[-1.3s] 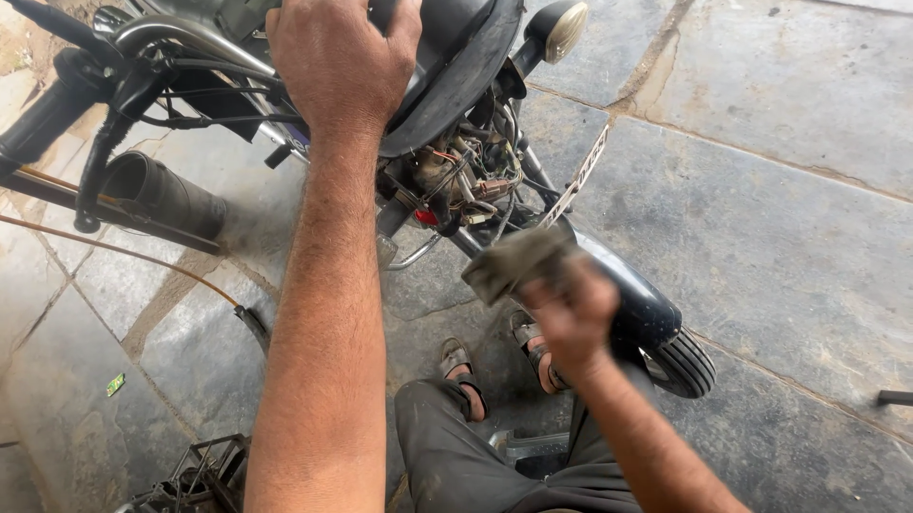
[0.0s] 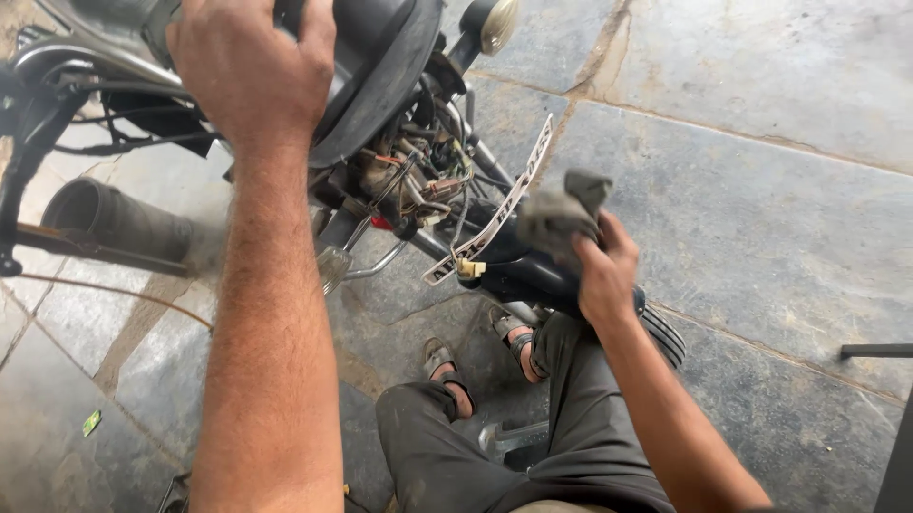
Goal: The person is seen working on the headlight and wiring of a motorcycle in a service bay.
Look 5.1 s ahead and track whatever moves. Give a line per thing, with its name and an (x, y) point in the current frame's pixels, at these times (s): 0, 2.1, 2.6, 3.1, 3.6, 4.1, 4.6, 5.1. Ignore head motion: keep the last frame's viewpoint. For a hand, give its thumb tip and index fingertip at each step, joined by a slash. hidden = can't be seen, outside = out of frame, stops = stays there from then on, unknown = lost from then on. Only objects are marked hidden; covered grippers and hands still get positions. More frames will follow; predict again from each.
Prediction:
dirty grey cloth rag: (562, 218) (369, 129) (346, 155) (402, 109) (399, 102) (398, 111) (477, 62) (409, 64)
right hand: (569, 236)/(567, 210) (350, 148)/(352, 128) (368, 161)/(360, 142) (375, 152)/(372, 111) (375, 151)/(375, 107) (370, 156)/(359, 134) (465, 89)/(467, 70) (428, 92)/(417, 81)

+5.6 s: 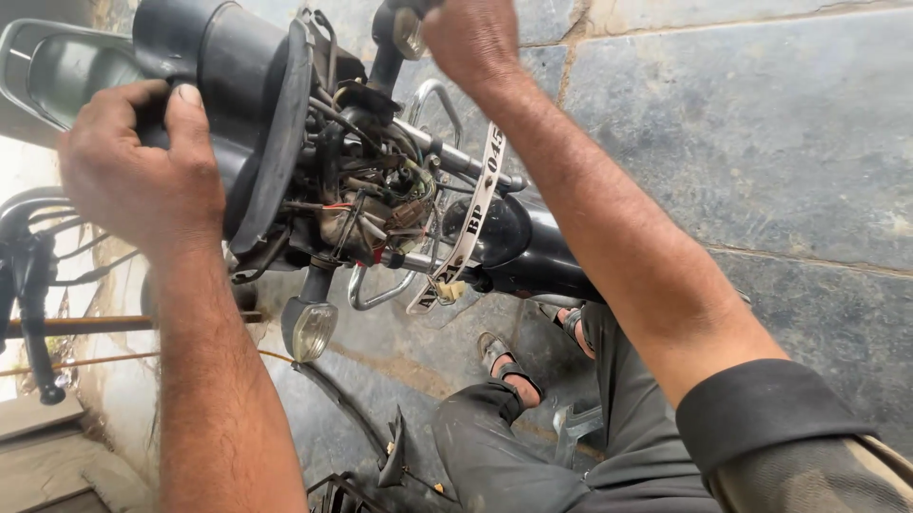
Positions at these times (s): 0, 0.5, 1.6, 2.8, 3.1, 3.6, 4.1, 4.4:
dirty grey cloth rag: (417, 7) hidden (310, 28) (331, 27) (336, 27) (333, 35) (407, 77) (384, 5)
left hand: (175, 117)/(169, 99) (192, 114)/(176, 101) (184, 96)/(160, 100) (182, 85)/(158, 90) (182, 82)/(160, 84) (182, 80)/(161, 79) (163, 71)/(148, 62) (176, 48)/(159, 45)
right hand: (435, 9)/(422, 9) (338, 68)/(339, 72) (330, 67)/(335, 49) (342, 64)/(346, 47) (339, 47)/(337, 32) (349, 63)/(357, 49) (431, 93)/(424, 85) (394, 44)/(394, 34)

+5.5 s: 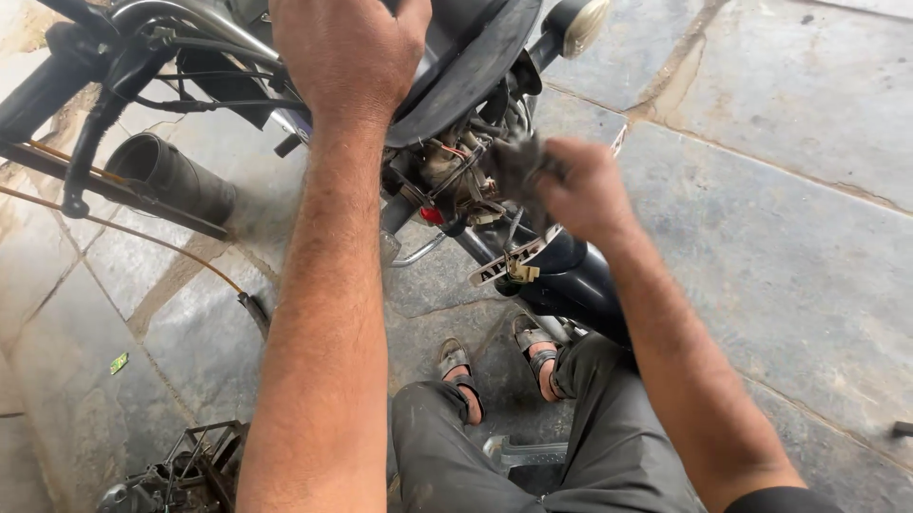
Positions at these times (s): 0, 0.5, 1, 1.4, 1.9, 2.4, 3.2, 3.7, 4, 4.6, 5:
dirty grey cloth rag: (516, 168) (426, 165) (401, 168) (395, 186) (387, 204) (380, 224) (370, 181) (436, 205) (357, 207) (392, 223) (342, 318)
right hand: (543, 178)/(538, 176) (453, 192)/(439, 173) (352, 235)/(362, 213) (362, 199)/(372, 160) (363, 186)/(359, 194) (408, 227)/(370, 200) (368, 231)/(348, 199) (451, 225)/(441, 211) (379, 223)/(360, 206) (418, 217)/(398, 179) (344, 301)/(311, 279)

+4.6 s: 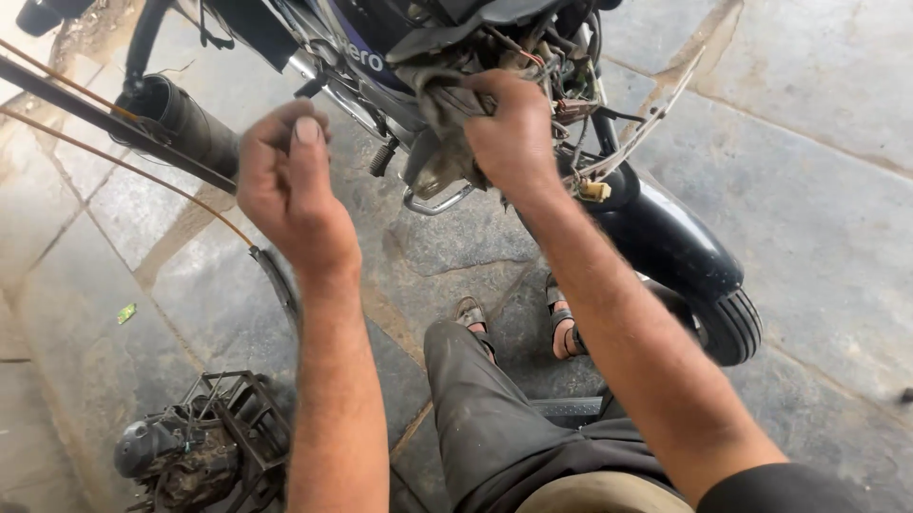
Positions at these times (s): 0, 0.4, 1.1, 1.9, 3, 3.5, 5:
dirty grey cloth rag: (448, 125) (398, 215) (424, 48) (484, 102) (396, 85) (376, 86) (390, 113)
left hand: (311, 133)/(314, 121) (370, 74)/(355, 58) outside/(453, 12) outside outside/(403, 44) outside/(395, 31) (361, 75)/(361, 78)
right hand: (474, 119)/(456, 80) (403, 195)/(369, 177) (401, 53)/(412, 25) (495, 115)/(498, 76) (396, 70)/(400, 46) (385, 73)/(395, 43) (402, 153)/(429, 86)

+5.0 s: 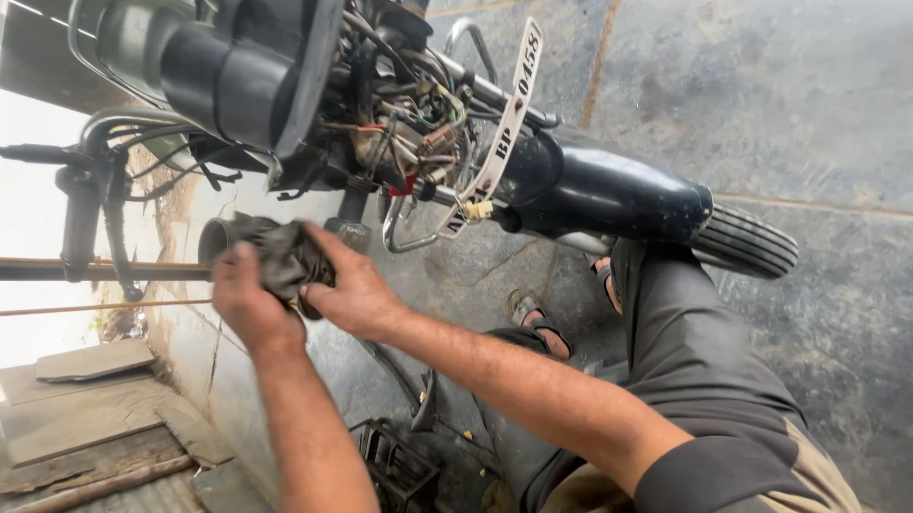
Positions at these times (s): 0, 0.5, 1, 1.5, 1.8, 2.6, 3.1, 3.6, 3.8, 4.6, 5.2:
dirty grey cloth rag: (282, 259) (302, 204) (330, 104) (304, 203) (332, 37) (348, 51) (359, 53) (338, 17) (357, 27) (456, 20) outside
left hand: (242, 245)/(248, 241) (250, 184)/(262, 162) (249, 62)/(202, 15) (257, 70)/(208, 31) (263, 75)/(222, 45) (275, 86)/(226, 60) (256, 70)/(203, 36) (273, 73)/(219, 43) (278, 69)/(222, 43) (246, 15)/outside (291, 60)/(235, 7)
right hand: (306, 289)/(306, 217) (309, 200)/(305, 166) (346, 131)/(333, 81) (324, 203)/(301, 178) (337, 79)/(332, 32) (383, 73)/(379, 68) (358, 91)/(368, 79) (330, 69)/(326, 42) (349, 81)/(362, 71) (448, 30)/(440, 15) outside

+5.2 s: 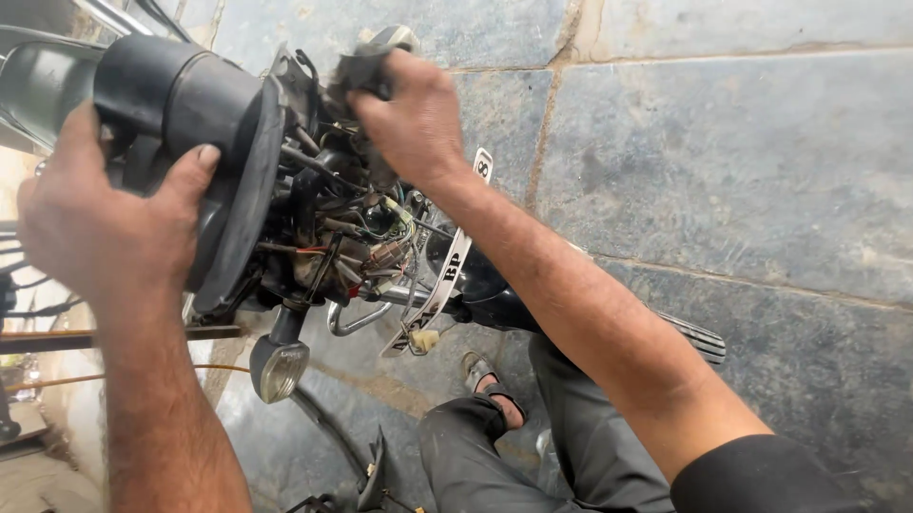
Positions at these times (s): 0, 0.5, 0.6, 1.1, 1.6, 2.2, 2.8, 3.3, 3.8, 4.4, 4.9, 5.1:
dirty grey cloth rag: (362, 83) (322, 68) (315, 74) (291, 74) (289, 81) (290, 79) (287, 84) (288, 89) (296, 85) (382, 26) (284, 92) (282, 97)
left hand: (198, 176)/(121, 126) (217, 200)/(126, 151) (218, 194)/(121, 148) (215, 185)/(72, 143) (209, 194)/(78, 155) (205, 189)/(76, 152) (199, 190)/(64, 155) (198, 195)/(68, 159) (208, 193)/(78, 160) (183, 175)/(62, 139) (202, 172)/(81, 132) (200, 167)/(65, 127)
right hand: (359, 88)/(361, 70) (328, 106)/(330, 75) (323, 123)/(311, 84) (303, 140)/(287, 114) (302, 145)/(301, 127) (317, 165)/(281, 106) (304, 164)/(286, 114) (312, 159)/(299, 130) (313, 150)/(300, 113) (380, 40)/(383, 37) (294, 126)/(277, 113) (287, 127)/(283, 122)

